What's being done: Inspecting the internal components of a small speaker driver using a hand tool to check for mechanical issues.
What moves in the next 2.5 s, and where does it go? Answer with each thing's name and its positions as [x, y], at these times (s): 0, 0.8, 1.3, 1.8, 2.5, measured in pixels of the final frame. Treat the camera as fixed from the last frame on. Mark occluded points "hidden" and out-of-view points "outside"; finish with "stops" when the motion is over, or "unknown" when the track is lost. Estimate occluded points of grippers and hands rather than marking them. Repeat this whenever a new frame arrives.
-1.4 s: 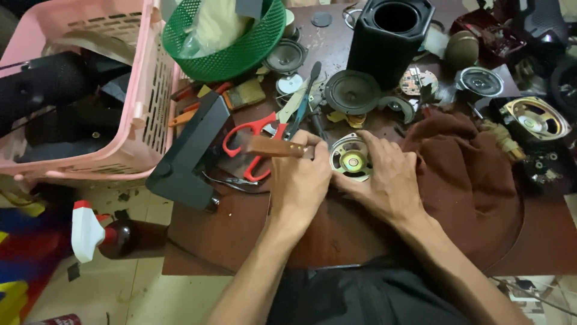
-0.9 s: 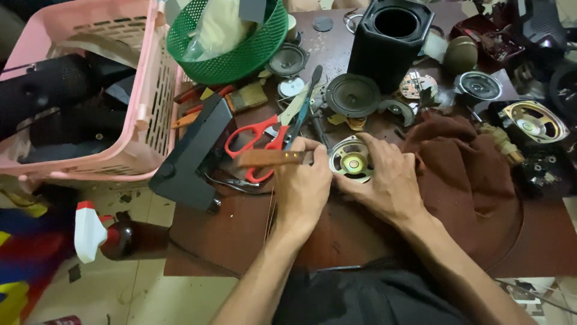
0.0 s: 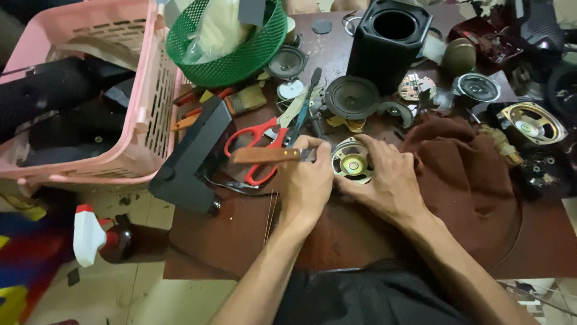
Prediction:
wooden-handled knife: [278, 155] [274, 148] [268, 150] [268, 157] [274, 134]

